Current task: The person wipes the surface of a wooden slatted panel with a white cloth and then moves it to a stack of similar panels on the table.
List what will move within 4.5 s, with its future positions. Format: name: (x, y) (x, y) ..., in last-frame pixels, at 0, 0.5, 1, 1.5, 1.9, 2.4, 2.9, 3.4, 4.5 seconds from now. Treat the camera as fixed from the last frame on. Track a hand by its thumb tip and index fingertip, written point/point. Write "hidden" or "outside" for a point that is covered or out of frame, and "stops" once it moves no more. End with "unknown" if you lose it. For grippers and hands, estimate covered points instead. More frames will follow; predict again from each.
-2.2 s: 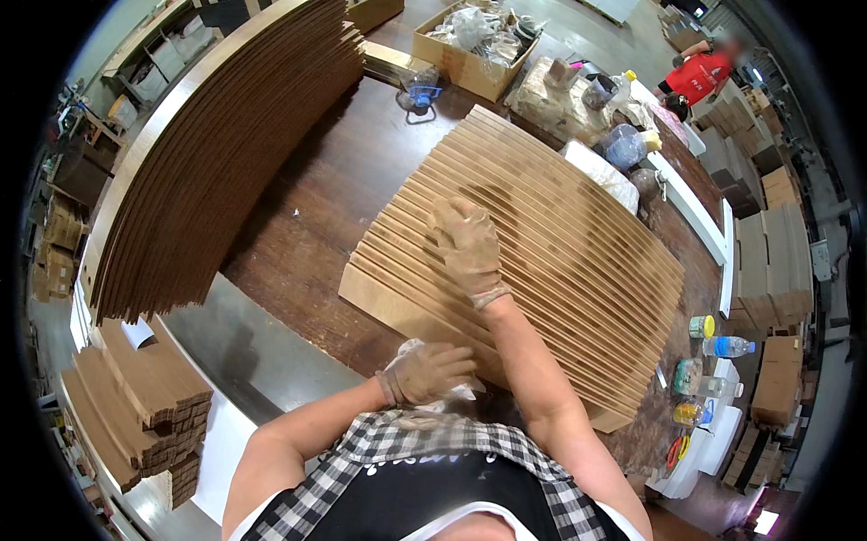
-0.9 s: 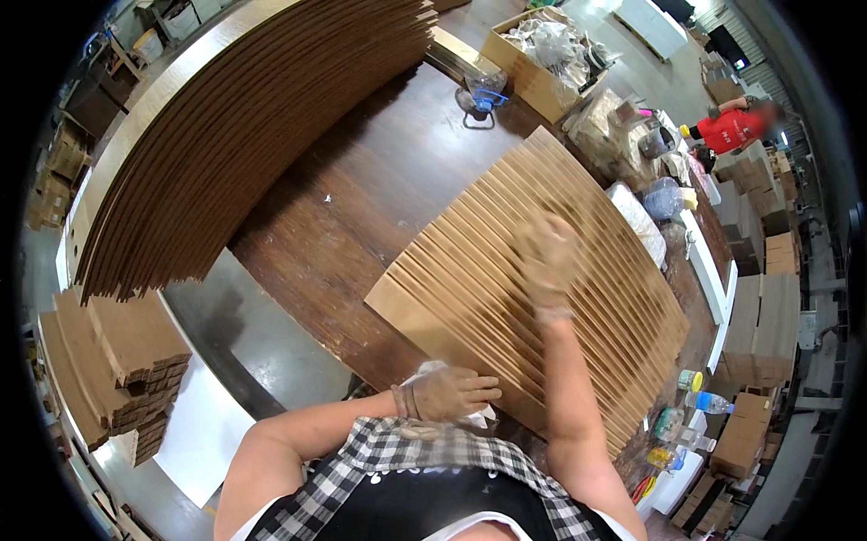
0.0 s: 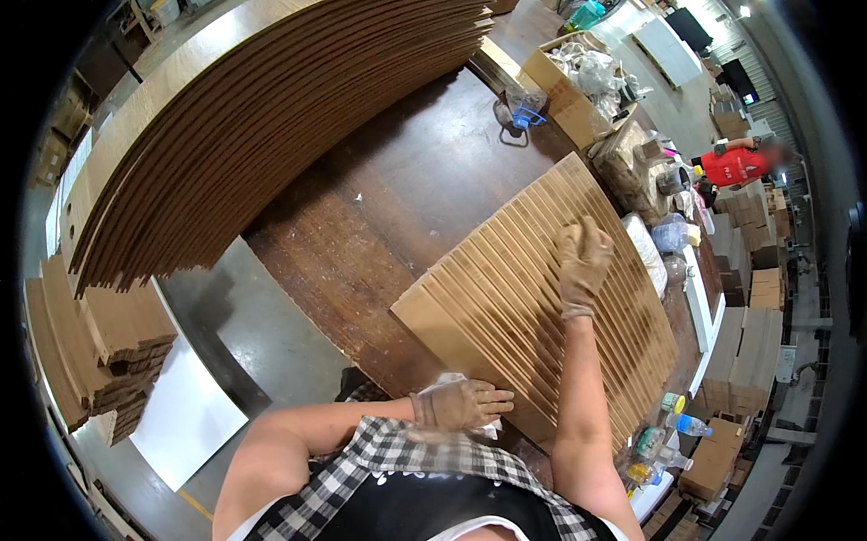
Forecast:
small tan wiping pad: (572, 237) (552, 259) (536, 247) (473, 255) (489, 257) (422, 256) (474, 291) (524, 326) (578, 391)
left hand: (488, 422)/(502, 412) (486, 422)/(502, 412) (485, 421)/(498, 411) (480, 422)/(499, 410) (477, 423)/(493, 411) (481, 426)/(497, 414) (478, 420)/(503, 403) (475, 420)/(495, 403) (461, 417)/(486, 402)
right hand: (558, 228)/(575, 212) (529, 254)/(551, 235) (531, 246)/(552, 227) (482, 255)/(502, 230) (486, 257)/(504, 234) (430, 256)/(443, 230) (486, 301)/(487, 286) (521, 330)/(530, 320) (580, 398)/(590, 391)

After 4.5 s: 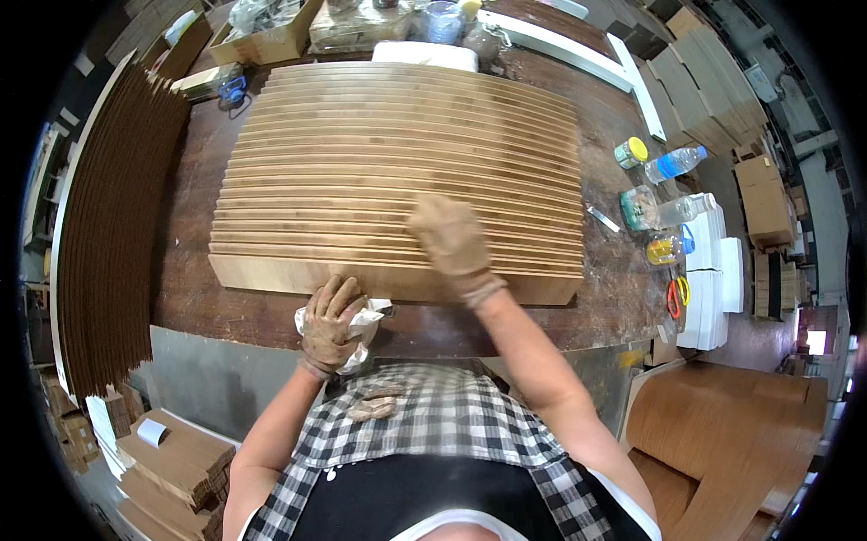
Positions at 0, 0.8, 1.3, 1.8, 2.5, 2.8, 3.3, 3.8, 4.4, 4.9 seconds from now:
small tan wiping pad: (425, 218) (263, 208) (508, 176) (516, 168) (580, 156) (435, 146) (417, 143) (449, 132) (495, 121) (272, 125)
left hand: (362, 329)/(364, 299) (383, 320)/(375, 295) (381, 323)/(372, 297) (372, 330)/(370, 300) (356, 334)/(361, 303) (356, 333)/(359, 304) (362, 337)/(363, 306) (372, 344)/(372, 310) (375, 340)/(373, 309) (378, 326)/(384, 312)
right hand: (438, 222)/(442, 206) (265, 216)/(257, 185) (482, 171)/(494, 153) (502, 167)/(506, 155) (569, 153)/(576, 148) (444, 144)/(444, 142) (434, 146)/(437, 134) (445, 132)/(446, 121) (480, 128)/(485, 113) (271, 127)/(270, 112)

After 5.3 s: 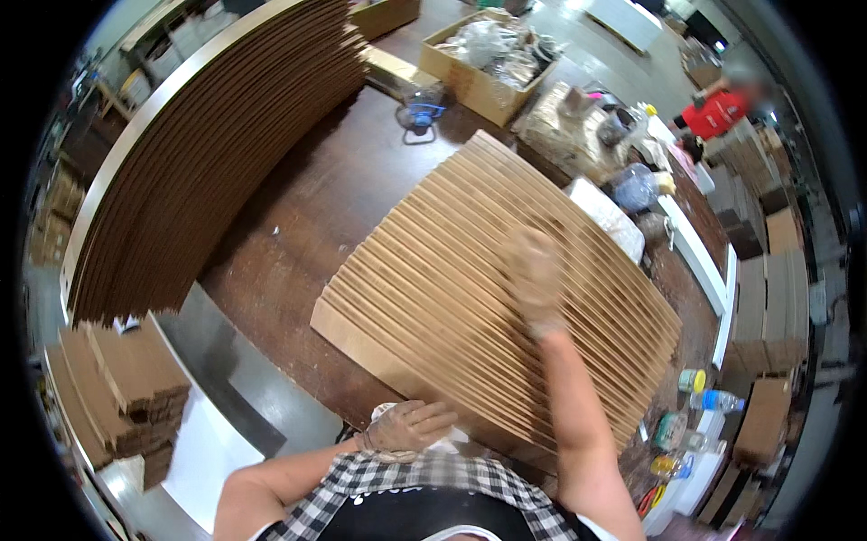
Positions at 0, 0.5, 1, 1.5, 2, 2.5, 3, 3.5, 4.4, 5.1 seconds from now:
crumpled white cloth: (419, 427) (423, 430) (418, 428) (420, 429) (424, 428) (401, 418) (395, 414) (386, 414) (373, 411) (378, 407)
small tan wiping pad: (520, 245) (533, 230) (548, 227) (558, 254) (512, 187) (619, 257) (441, 130) (652, 309) (680, 322) (461, 107)
left hand: (435, 435)/(445, 428) (434, 440)/(453, 428) (435, 436)/(448, 428) (435, 445)/(452, 434) (442, 438)/(458, 430) (422, 429)/(436, 421) (405, 425)/(428, 422) (389, 423)/(410, 418) (384, 429)/(382, 418) (398, 422)/(417, 414)
right hand: (509, 253)/(514, 234) (532, 227)/(543, 212) (540, 231)/(548, 210) (561, 254)/(575, 235) (488, 185)/(495, 165) (612, 251)/(622, 242) (442, 131)/(448, 119) (648, 307)/(658, 296) (685, 313)/(686, 314) (456, 108)/(465, 95)

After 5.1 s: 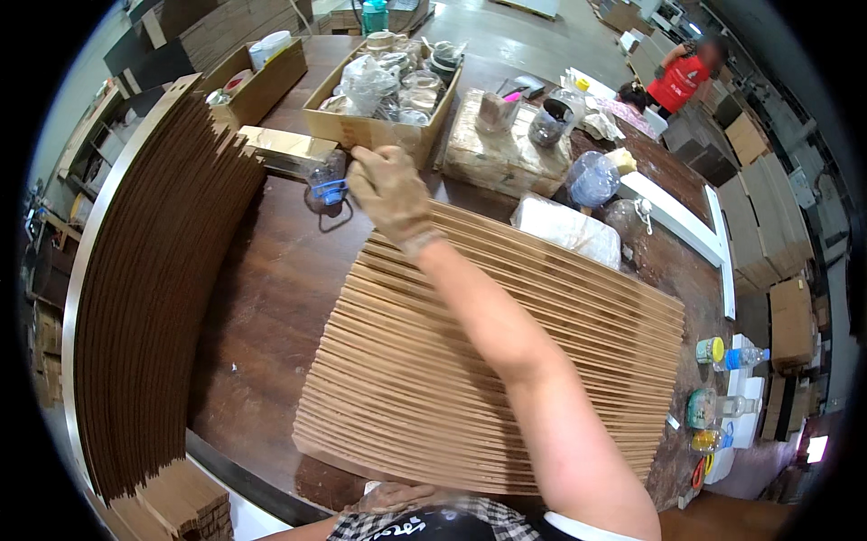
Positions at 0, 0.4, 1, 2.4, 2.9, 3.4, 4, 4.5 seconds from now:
crumpled white cloth: (394, 494) (396, 493) (401, 491) (443, 507) (446, 508) (451, 507) (465, 512) (476, 512)
small tan wiping pad: (363, 173) (642, 285) (424, 199) (690, 302) (700, 316) (690, 343) (685, 362) (454, 327)
left hand: (417, 502)/(434, 488) (429, 501)/(446, 486) (426, 503)/(444, 488) (452, 511)/(460, 485) (455, 503)/(458, 480) (458, 500)/(460, 478) (483, 501)/(485, 477) (503, 509)/(502, 484)
right hand: (358, 177)/(363, 157) (650, 289)/(657, 276) (423, 194)/(425, 178) (685, 292)/(678, 296) (699, 304)/(692, 312) (683, 339)/(685, 328) (684, 360)/(694, 342) (453, 329)/(453, 306)

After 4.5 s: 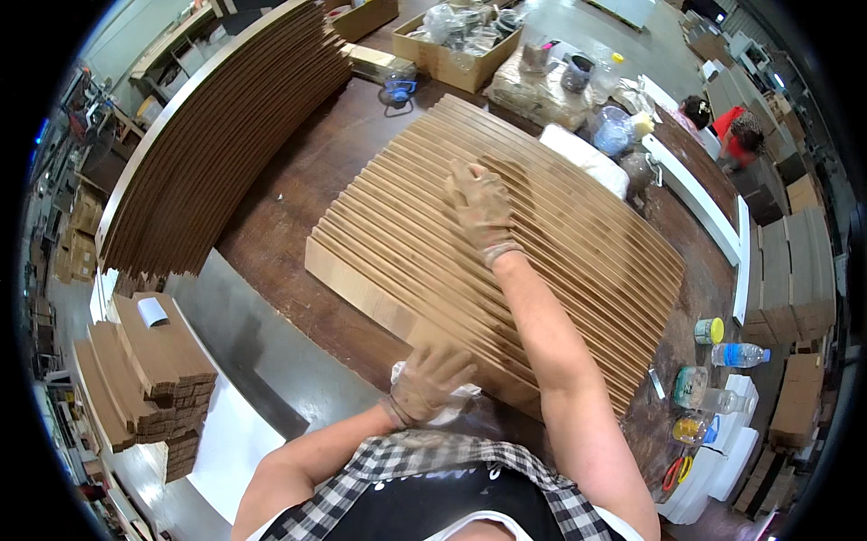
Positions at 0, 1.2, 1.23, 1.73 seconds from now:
crumpled white cloth: (438, 392) (454, 404) (455, 405) (465, 410)
small tan wiping pad: (459, 185) (680, 326) stops
right hand: (458, 187)/(462, 168) (672, 318)/(680, 304) stops

